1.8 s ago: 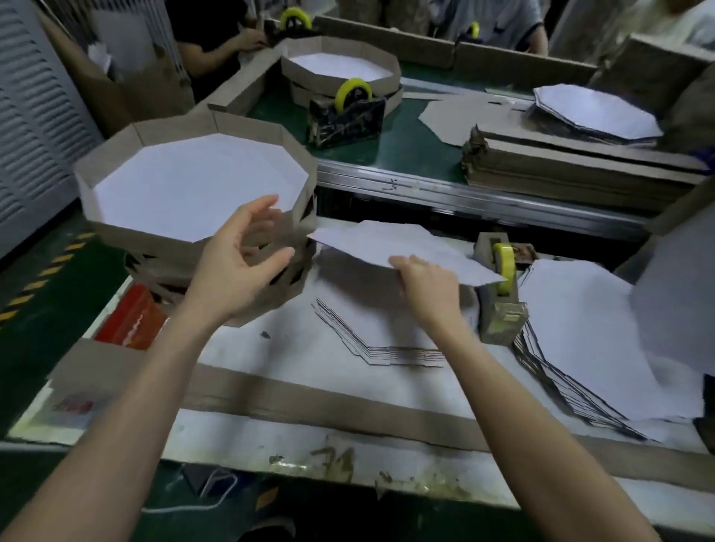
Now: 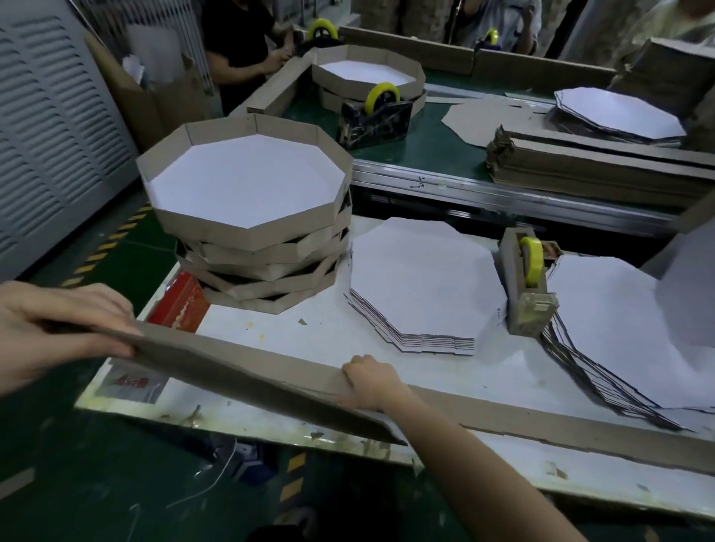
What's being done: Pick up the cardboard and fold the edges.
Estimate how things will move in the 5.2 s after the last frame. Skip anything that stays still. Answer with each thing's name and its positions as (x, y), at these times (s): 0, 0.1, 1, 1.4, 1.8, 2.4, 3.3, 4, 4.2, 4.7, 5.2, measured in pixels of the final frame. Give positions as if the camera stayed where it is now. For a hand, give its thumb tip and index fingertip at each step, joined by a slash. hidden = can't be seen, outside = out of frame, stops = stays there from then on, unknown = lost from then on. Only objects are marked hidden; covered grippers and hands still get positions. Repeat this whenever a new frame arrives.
octagonal cardboard panel: hidden (250, 384) (266, 390) (312, 377) (333, 363) (344, 350) (403, 369) (393, 374) (395, 378) stops
long creased cardboard strip: (408, 400) (409, 400) (401, 391) (387, 295) (508, 184) (460, 262) (484, 264) (453, 319) (434, 320) (419, 321) (420, 311)
right hand: (338, 400)/(348, 373) (345, 396)/(347, 370) (332, 385)/(344, 359) (368, 275)/(385, 300) (530, 168)/(502, 196) (547, 307)/(535, 312) (478, 229)/(475, 253) (465, 295)/(449, 295) (445, 294)/(428, 296) (433, 294)/(418, 292) (447, 291)/(429, 276)

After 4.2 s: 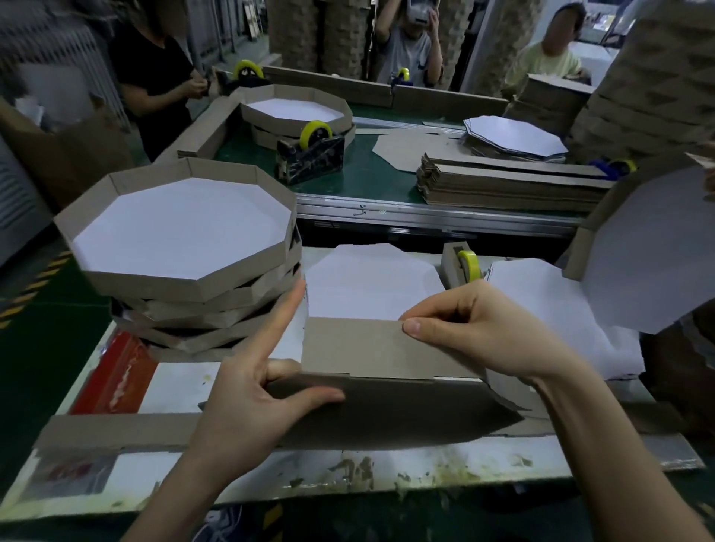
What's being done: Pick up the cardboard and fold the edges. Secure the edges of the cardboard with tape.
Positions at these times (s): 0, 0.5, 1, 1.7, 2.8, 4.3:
octagonal cardboard panel: (374, 411) (373, 416) (378, 415) (377, 407) (417, 376) (415, 362)
long creased cardboard strip: (402, 350) (390, 354) (388, 343) (394, 329) (462, 305) (457, 294)
left hand: (338, 397)/(295, 282) (364, 409)/(347, 301) (366, 391)/(369, 320) (386, 355)/(394, 317) (431, 318)/(425, 292) (421, 307)/(413, 281)
right hand: (409, 325)/(393, 327) (397, 325)/(383, 324) (409, 320)/(390, 307) (401, 365)/(392, 289) (477, 295)/(476, 299) (483, 325)/(484, 331)

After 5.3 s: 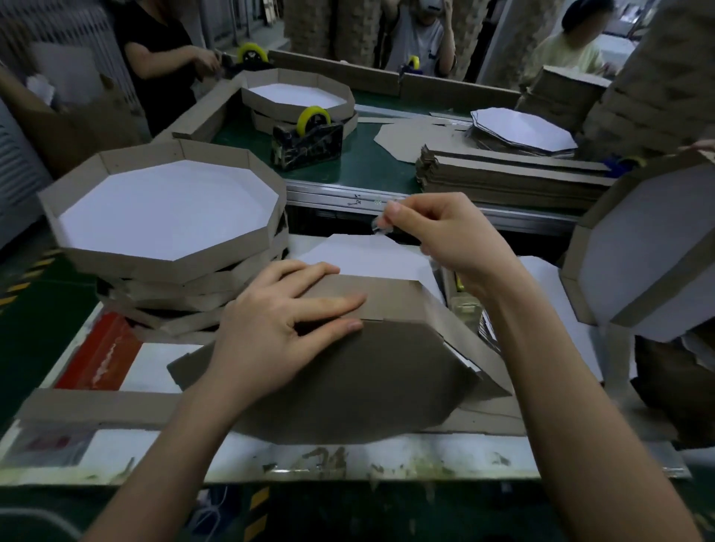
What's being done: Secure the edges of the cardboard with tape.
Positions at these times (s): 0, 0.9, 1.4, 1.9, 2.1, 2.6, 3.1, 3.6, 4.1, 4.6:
octagonal cardboard panel: (335, 378) (316, 414) (315, 416) (316, 407) (319, 404) (318, 399) (320, 395) (288, 413) (293, 408) (331, 382)
long creased cardboard strip: (397, 302) (398, 324) (397, 322) (399, 312) (396, 311) (372, 312) (337, 303) (312, 334) (316, 332) (352, 299)
piece of clear tape: (380, 226) (356, 354) (357, 344) (367, 342) hidden hidden hidden hidden hidden hidden
left hand: (353, 315)/(361, 286) (337, 336)/(364, 287) (336, 335)/(367, 308) (365, 333)/(368, 309) (361, 345)/(363, 303) (440, 358)/(417, 249) (297, 348)/(280, 265) (291, 367)/(296, 304) (295, 360)/(314, 314) (352, 317)/(370, 287)
right hand: (386, 199)/(375, 224) (374, 346)/(355, 360) (362, 353)/(350, 367) (367, 364)/(361, 392) (437, 292)/(426, 308) (417, 293)/(398, 287) (383, 282)/(376, 292) (328, 311)/(330, 319) (341, 308)/(339, 322) (471, 289)/(464, 292)

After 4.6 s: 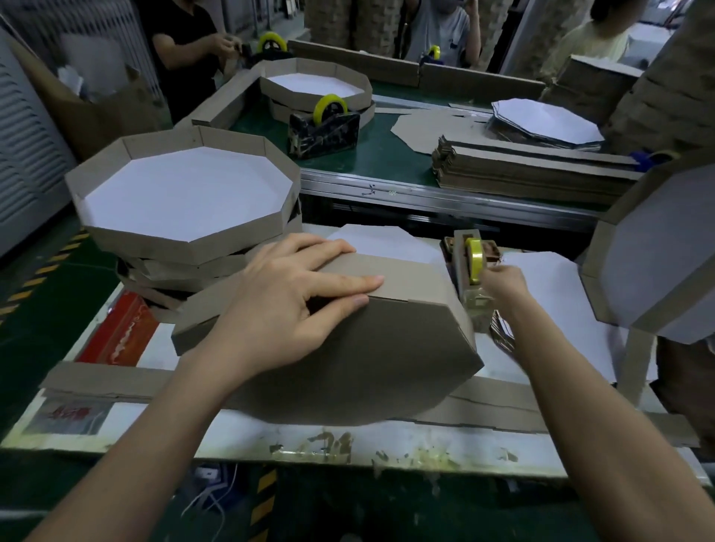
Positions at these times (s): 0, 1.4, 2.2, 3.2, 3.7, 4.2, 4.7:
octagonal cardboard panel: (341, 358) (382, 330) (316, 351) (283, 388) (282, 391) (293, 381) (306, 374)
long creased cardboard strip: (363, 277) (398, 254) (339, 262) (322, 290) (320, 286) (335, 283) (339, 284)
piece of clear tape: hidden (490, 305) (377, 216) (330, 319) (326, 315) hidden hidden
left hand: (363, 294)/(382, 267) (398, 265)/(408, 250) (321, 282)/(328, 242) (304, 311)/(326, 277) (307, 306)/(331, 279) (340, 300)/(330, 283) (321, 353)/(322, 257)
right hand: (484, 280)/(477, 283) (486, 316)/(484, 322) (378, 204)/(405, 164) (340, 315)/(348, 311) (329, 318)/(358, 328) (367, 320)/(395, 343) (382, 277)/(381, 259)

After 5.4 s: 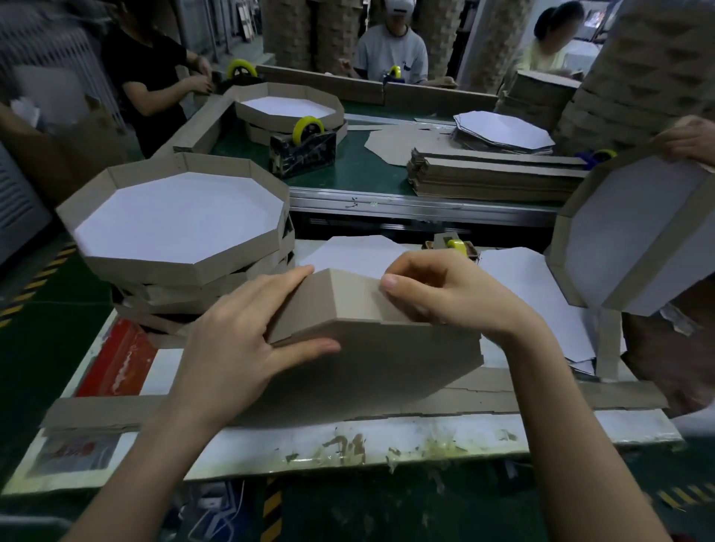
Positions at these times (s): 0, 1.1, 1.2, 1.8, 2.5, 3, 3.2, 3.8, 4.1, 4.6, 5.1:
octagonal cardboard panel: (341, 369) (302, 383) (311, 386) (356, 360) (389, 327) (389, 326) (385, 328) (358, 346) (344, 369) (332, 397) (331, 399)
long creased cardboard strip: (355, 297) (310, 316) (316, 316) (376, 280) (396, 259) (406, 256) (398, 257) (367, 269) (353, 284) (358, 300) (370, 299)
piece of clear tape: hidden hidden hidden hidden hidden (473, 299) (478, 303) (393, 212) (349, 234) (371, 305) (371, 313)
left hand: (336, 342)/(310, 270) (300, 342)/(290, 286) (306, 343)/(293, 288) (367, 294)/(370, 277) (393, 268)/(395, 257) (396, 266)/(397, 253) (391, 267)/(391, 255) (357, 283)/(358, 266) (362, 303)/(339, 238) (363, 315)/(368, 278) (363, 322)/(363, 288)
right hand: (381, 280)/(383, 294) (328, 284)/(337, 303) (332, 284)/(341, 304) (467, 274)/(457, 276) (463, 279)/(463, 284) (472, 312)/(467, 321) (478, 316)/(480, 325) (402, 213)/(394, 213) (363, 244)/(380, 194) (376, 297)/(393, 292) (375, 319)/(394, 319)

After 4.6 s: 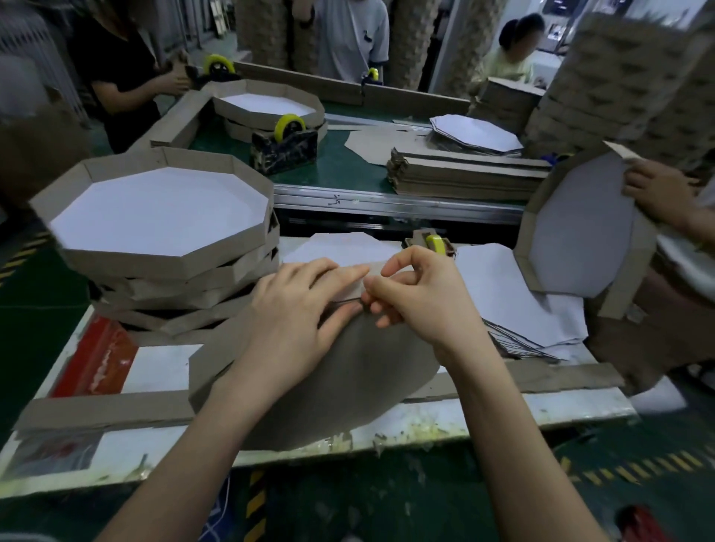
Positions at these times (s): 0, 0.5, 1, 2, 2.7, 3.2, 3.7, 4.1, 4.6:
octagonal cardboard panel: (330, 374) (328, 377) (330, 370) (345, 365) (350, 364) (341, 364) (359, 341) (385, 317) (393, 306)
long creased cardboard strip: (352, 284) (363, 283) (368, 277) (372, 286) (355, 292) (352, 298) (374, 272) (398, 253) (408, 242)
left hand: (358, 297)/(361, 264) (358, 303)/(356, 274) (365, 286)/(373, 273) (422, 319)/(389, 264) (326, 343)/(287, 284) (351, 319)/(351, 278) (383, 285)/(382, 264) (403, 265)/(399, 246) (412, 251)/(408, 237)
right hand: (369, 281)/(384, 276) (368, 302)/(386, 301) (363, 308)/(400, 294) (419, 262)/(396, 277) (382, 275)/(387, 284) (372, 285)/(370, 289) (442, 263)/(431, 259) (444, 284)/(450, 284) (444, 268)/(446, 275)

